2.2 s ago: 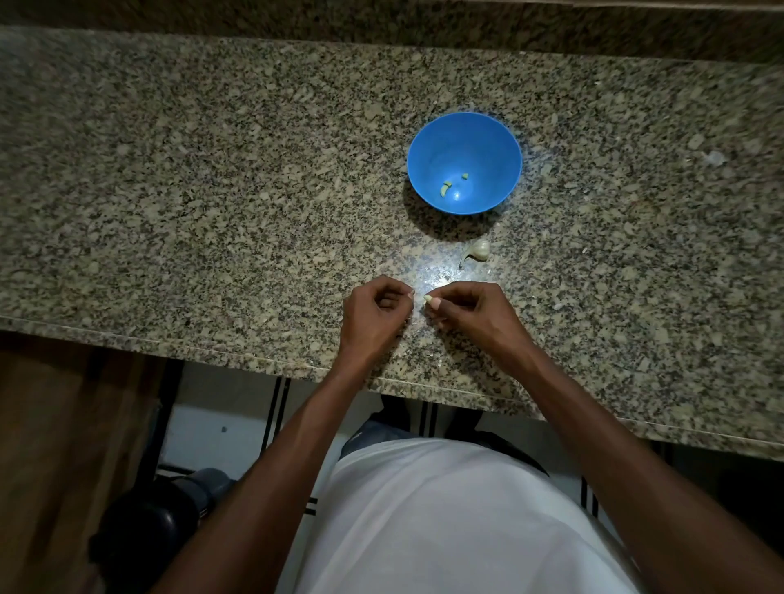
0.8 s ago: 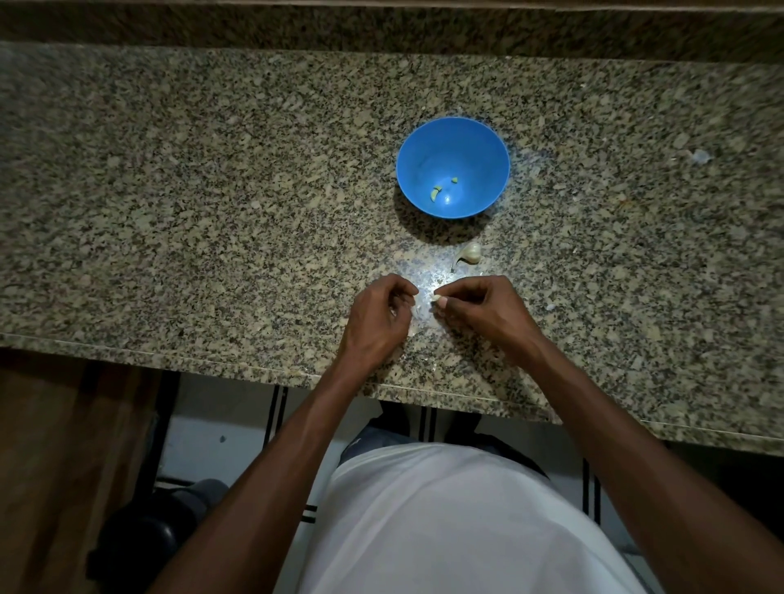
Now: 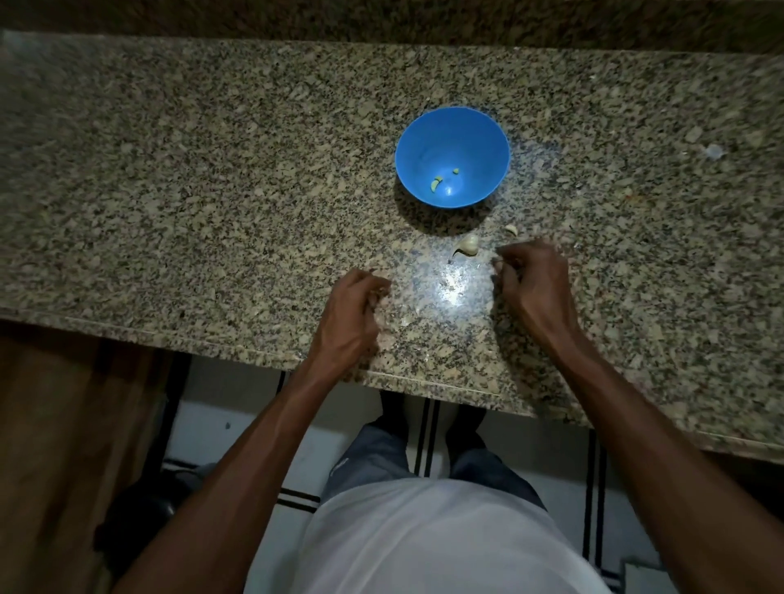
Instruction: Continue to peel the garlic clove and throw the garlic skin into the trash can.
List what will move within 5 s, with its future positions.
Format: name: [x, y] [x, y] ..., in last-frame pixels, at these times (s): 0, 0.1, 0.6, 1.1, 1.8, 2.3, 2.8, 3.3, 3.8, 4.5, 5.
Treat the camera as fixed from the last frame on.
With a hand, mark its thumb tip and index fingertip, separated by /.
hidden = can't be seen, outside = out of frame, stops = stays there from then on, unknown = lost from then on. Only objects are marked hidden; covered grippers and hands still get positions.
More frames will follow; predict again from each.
bunch of garlic skins: hidden hidden hidden hidden hidden hidden hidden [398, 340] [398, 340] [398, 340] [369, 315]
left hand: [363, 304]/[386, 284] [350, 301]/[371, 271] [355, 318]/[375, 297] [359, 324]/[375, 295] [355, 318]/[375, 295] [358, 326]/[380, 305] [359, 323]/[380, 292] [395, 362]/[403, 316] [379, 332]/[388, 313] [389, 354]/[389, 322] [391, 338]/[391, 348]
right hand: [507, 261]/[501, 251] [475, 281]/[469, 275] [447, 341]/[433, 331] [455, 335]/[448, 314] [535, 305]/[530, 278] [459, 319]/[460, 301] [427, 342]/[417, 338] [415, 367]/[425, 347] [430, 343]/[428, 327] [421, 350]/[424, 338] [415, 352]/[408, 359]

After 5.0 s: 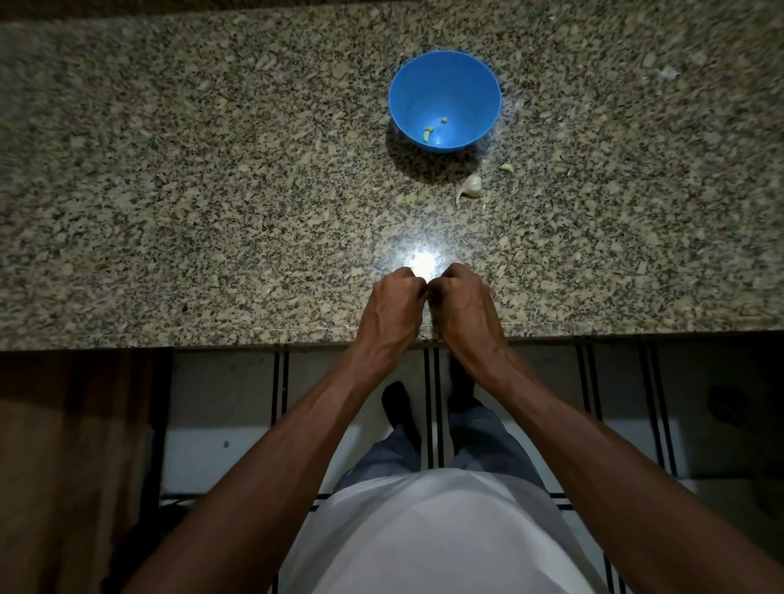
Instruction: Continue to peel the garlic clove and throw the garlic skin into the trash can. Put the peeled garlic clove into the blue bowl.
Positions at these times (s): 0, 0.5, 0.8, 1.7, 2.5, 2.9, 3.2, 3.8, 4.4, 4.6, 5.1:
bunch of garlic skins: [393, 267] [359, 244] [189, 326] outside outside hidden hidden hidden hidden hidden hidden
bunch of garlic skins: hidden [372, 241] [209, 291] outside outside hidden hidden hidden hidden hidden hidden
left hand: [415, 288]/[416, 299] [361, 243]/[362, 247] [197, 328]/[198, 328] outside outside unknown
right hand: [441, 298]/[435, 306] [370, 242]/[366, 249] [205, 295]/[210, 306] outside outside [164, 585]/[157, 591] [164, 574]/[158, 577] [133, 577]/[140, 566] outside outside [404, 241]/[424, 210]

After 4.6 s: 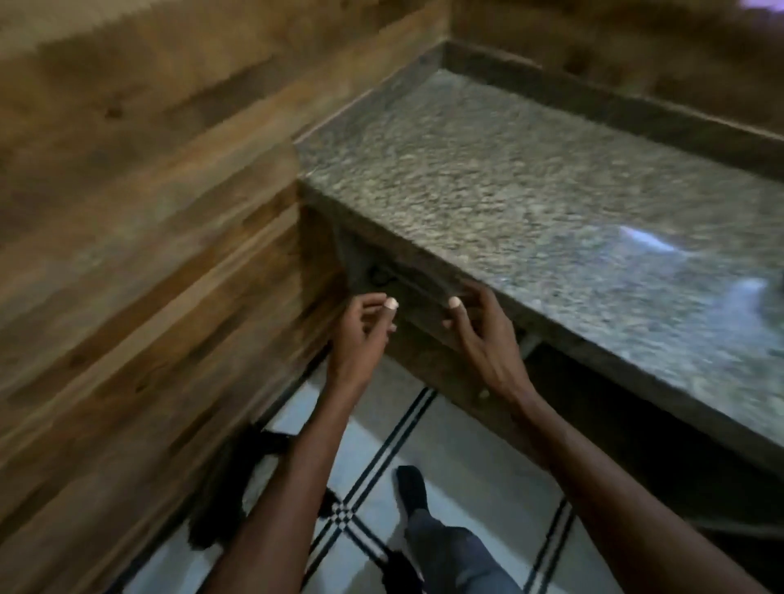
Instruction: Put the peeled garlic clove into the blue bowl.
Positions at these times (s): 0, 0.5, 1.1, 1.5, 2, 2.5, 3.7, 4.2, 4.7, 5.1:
left hand: [392, 304]/[390, 300] outside outside outside outside outside outside outside outside outside
right hand: [455, 298]/[461, 282] outside outside outside outside outside outside outside outside outside

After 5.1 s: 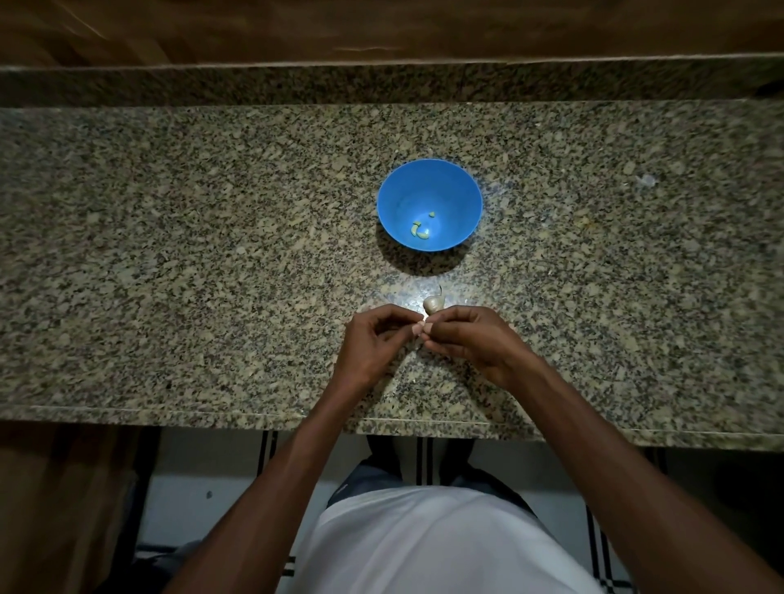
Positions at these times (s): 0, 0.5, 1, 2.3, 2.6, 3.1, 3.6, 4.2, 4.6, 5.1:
left hand: [420, 328]/[419, 321] [417, 334]/[420, 329] [399, 322]/[398, 312] [405, 330]/[394, 305] [405, 331]/[395, 305] [414, 334]/[418, 317] [413, 333]/[419, 328] [416, 332]/[413, 342] [416, 330]/[417, 348] [404, 334]/[413, 350]
right hand: [427, 330]/[427, 329] [429, 334]/[425, 333] [443, 338]/[433, 339] [430, 298]/[442, 333] [444, 316]/[435, 336] [435, 338]/[430, 334] [431, 331]/[428, 337] [427, 329]/[426, 340] [429, 329]/[423, 339] [425, 335]/[416, 340]

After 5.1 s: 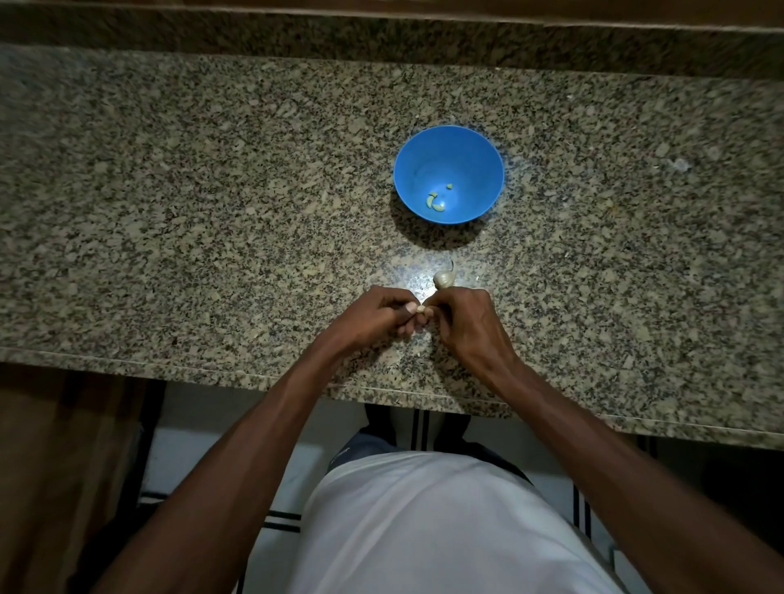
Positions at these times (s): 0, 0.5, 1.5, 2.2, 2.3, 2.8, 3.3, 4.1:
left hand: [413, 307]/[420, 323] [414, 298]/[419, 312] [397, 316]/[413, 300] [402, 304]/[410, 310] [403, 309]/[411, 314] [402, 312]/[406, 316] [414, 324]/[414, 312] [412, 320]/[410, 313]
right hand: [434, 309]/[424, 314] [428, 304]/[417, 299] [424, 304]/[422, 304] [422, 311]/[419, 306] [423, 314]/[419, 309] stops

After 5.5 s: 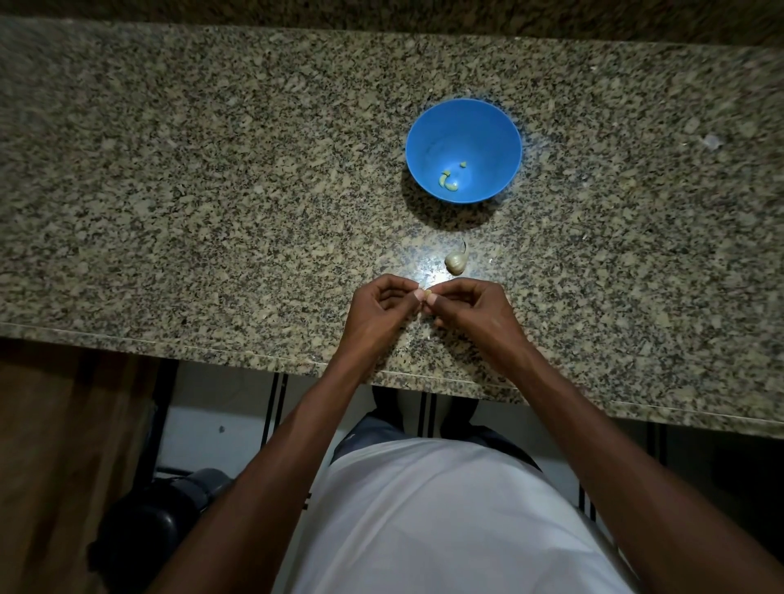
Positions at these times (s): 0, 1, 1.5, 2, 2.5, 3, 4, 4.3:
left hand: [422, 296]/[415, 292] [401, 304]/[412, 297] [407, 300]/[410, 292] [426, 300]/[421, 300] [418, 294]/[420, 299] [423, 298]/[424, 297] [425, 306]/[420, 299] [425, 308]/[420, 300]

